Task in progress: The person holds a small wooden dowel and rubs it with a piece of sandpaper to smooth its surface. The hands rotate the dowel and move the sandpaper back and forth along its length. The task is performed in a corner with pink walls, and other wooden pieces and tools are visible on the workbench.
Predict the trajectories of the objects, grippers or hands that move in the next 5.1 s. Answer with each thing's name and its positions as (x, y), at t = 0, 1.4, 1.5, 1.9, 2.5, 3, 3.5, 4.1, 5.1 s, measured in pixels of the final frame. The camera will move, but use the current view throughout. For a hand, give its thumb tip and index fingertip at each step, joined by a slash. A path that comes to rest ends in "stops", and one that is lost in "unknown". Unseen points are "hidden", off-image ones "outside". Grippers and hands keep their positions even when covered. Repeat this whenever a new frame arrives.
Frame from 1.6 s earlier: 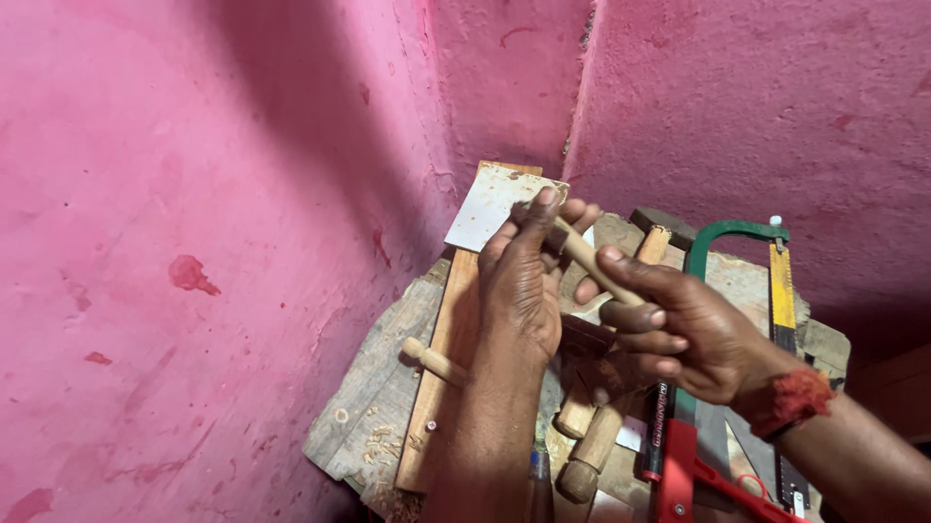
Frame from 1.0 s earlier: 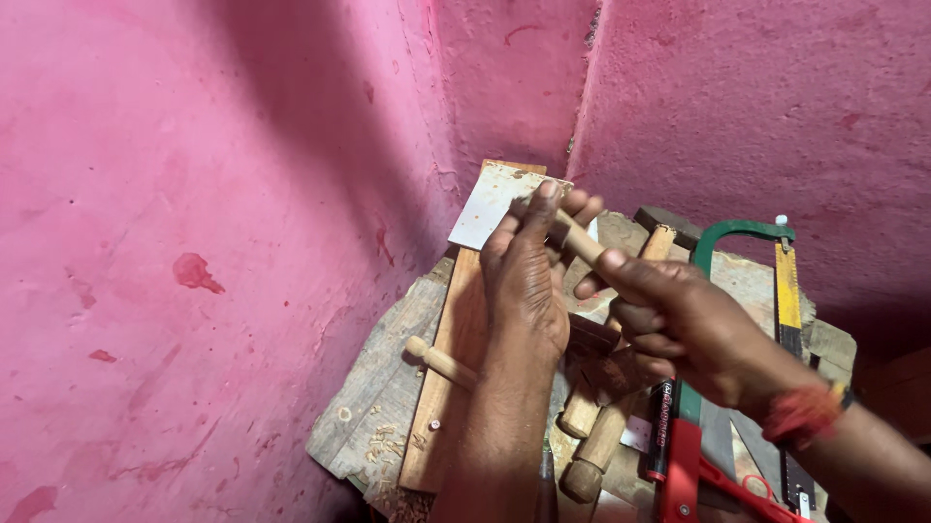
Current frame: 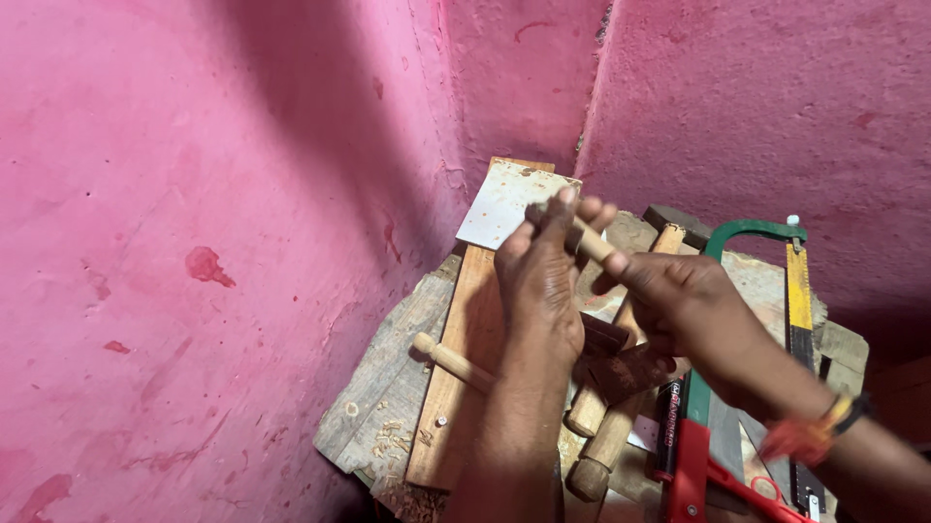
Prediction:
small wooden dowel with knob end: (604, 254) (625, 264) (622, 273) (625, 261) (621, 273) (621, 276) (619, 272) (603, 265) (595, 276)
folded piece of brown sandpaper: (566, 231) (582, 234) (574, 245) (586, 236) (562, 242) (562, 244) (561, 239) (574, 241) (564, 251)
left hand: (570, 194)/(569, 199) (586, 192)/(600, 208) (583, 206)/(588, 221) (592, 198)/(598, 214) (589, 206)/(595, 219) (589, 215)/(594, 231) (589, 213)/(599, 232) (575, 201)/(583, 213) (562, 213)/(569, 222)
right hand: (625, 265)/(608, 301) (650, 261)/(627, 311) (613, 283)/(618, 283) (647, 257)/(624, 315) (625, 264)/(623, 320) (619, 268)/(617, 323) (622, 262)/(618, 320) (619, 265)/(620, 326) (612, 285)/(622, 343)

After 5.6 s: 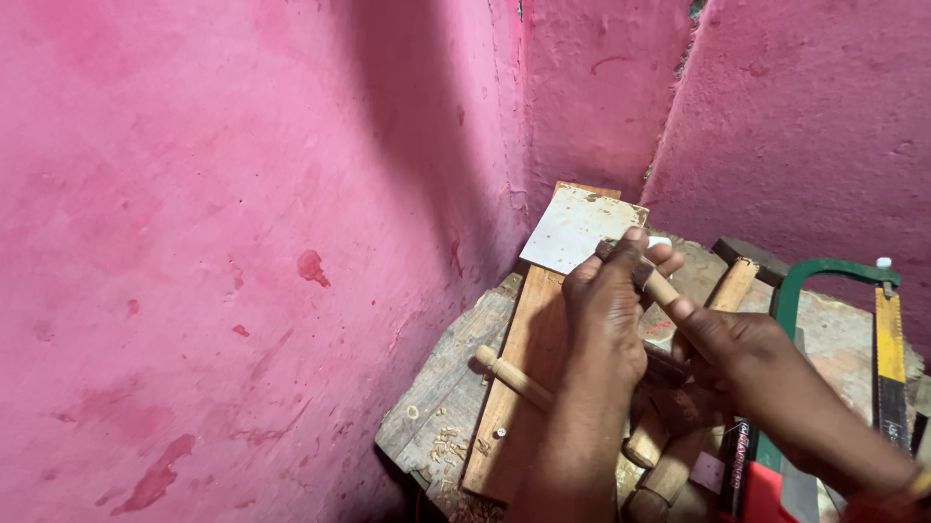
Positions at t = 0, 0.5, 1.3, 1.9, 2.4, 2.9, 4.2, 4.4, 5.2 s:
small wooden dowel with knob end: (666, 295) (670, 295) (700, 294) (685, 297) (681, 291) (685, 290) (665, 322) (666, 328) (647, 336)
folded piece of brown sandpaper: (636, 267) (642, 266) (653, 248) (632, 256) (637, 259) (642, 257) (671, 289) (675, 293) (684, 315)
left hand: (639, 229)/(645, 239) (645, 227)/(644, 239) (662, 215)/(668, 223) (666, 238)/(665, 253) (671, 240)/(674, 252) (673, 240)/(676, 253) (638, 240)/(659, 262) (635, 237)/(661, 265) (641, 265)/(663, 278)
right hand: (694, 310)/(693, 369) (691, 307)/(693, 361) (713, 283)/(699, 340) (698, 295)/(687, 350) (687, 300)/(669, 348) (704, 304)/(716, 365) (685, 309)/(667, 352) (700, 294)/(683, 322) (730, 300)/(694, 299)

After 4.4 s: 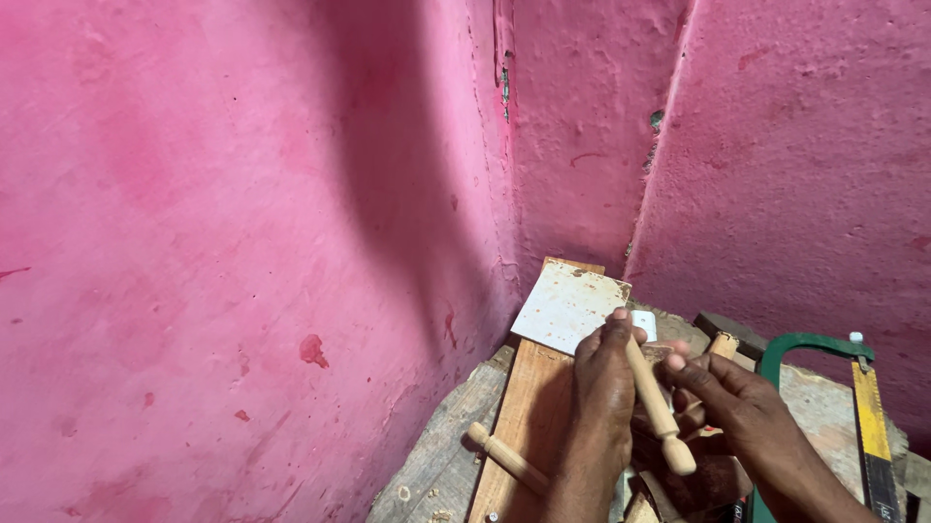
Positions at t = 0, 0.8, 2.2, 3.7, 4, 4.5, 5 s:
small wooden dowel with knob end: (652, 397) (636, 403) (653, 376) (688, 367) (674, 371) (678, 374) (677, 367)
folded piece of brown sandpaper: (659, 360) (669, 381) (717, 331) (739, 328) (724, 327) (733, 341) (738, 327)
left hand: (617, 310)/(643, 335) (626, 335)/(647, 346) (660, 358)/(675, 333) (674, 353)/(690, 341) (663, 345)/(683, 335) (664, 344)/(694, 336) (669, 345)/(693, 336)
right hand: (683, 362)/(669, 388) (709, 367)/(677, 366) (736, 335)/(721, 335) (742, 328)/(733, 308) (714, 333)/(713, 320) (717, 339)/(727, 335) (725, 322)/(741, 322)

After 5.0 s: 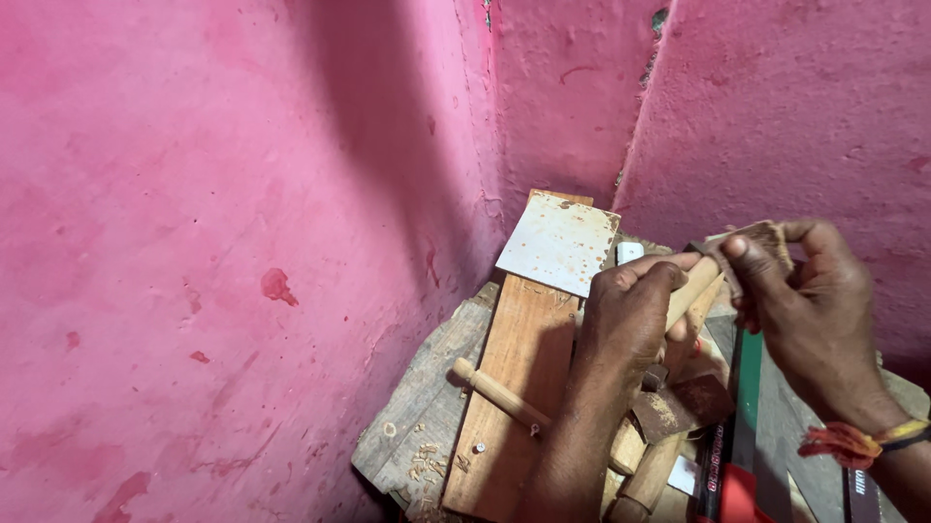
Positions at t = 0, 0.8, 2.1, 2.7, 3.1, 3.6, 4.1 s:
folded piece of brown sandpaper: (751, 253) (741, 273) (746, 265) (768, 253) (750, 264) (755, 253) (762, 262)
right hand: (738, 247)/(753, 248) (719, 284)/(729, 276) (733, 271)/(737, 268) (750, 247)/(761, 252) (737, 266)/(747, 271) (744, 258)/(749, 261) (742, 258)/(752, 265)

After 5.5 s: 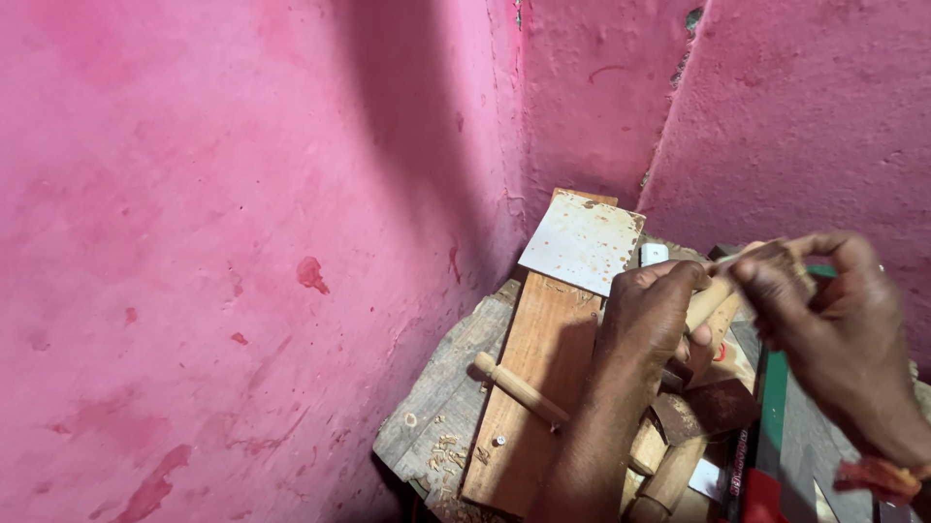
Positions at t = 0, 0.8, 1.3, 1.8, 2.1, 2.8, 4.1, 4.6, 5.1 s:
folded piece of brown sandpaper: (767, 269) (764, 258) (789, 260) (761, 264) (767, 274) (773, 270) (770, 273) (790, 251) (774, 268)
right hand: (754, 268)/(780, 255) (750, 266)/(777, 255) (767, 258)/(792, 254) (745, 278)/(774, 267) (744, 281)/(775, 266) (754, 282)/(775, 270) (750, 276)/(771, 255) (775, 246)/(792, 236) (752, 269)/(768, 241)

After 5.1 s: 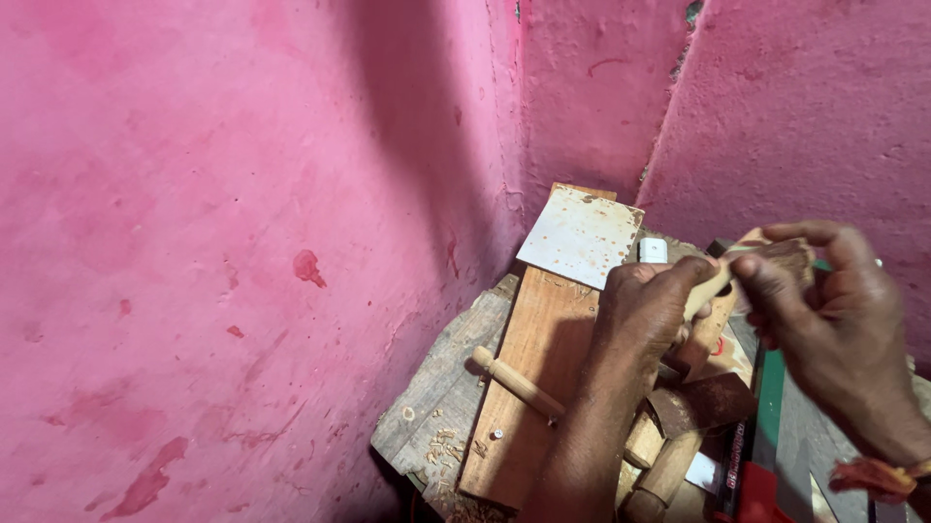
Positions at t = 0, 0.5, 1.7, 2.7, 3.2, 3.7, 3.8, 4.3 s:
folded piece of brown sandpaper: (775, 264) (784, 248) (758, 263) (754, 263) (772, 241) (751, 261) (761, 244) (764, 252)
right hand: (753, 264)/(769, 237) (763, 249)/(761, 227) (746, 288)/(765, 227) (744, 283)/(759, 214) (769, 254)/(786, 204) (741, 288)/(760, 220) (750, 270)/(776, 218) (754, 273)/(770, 212)

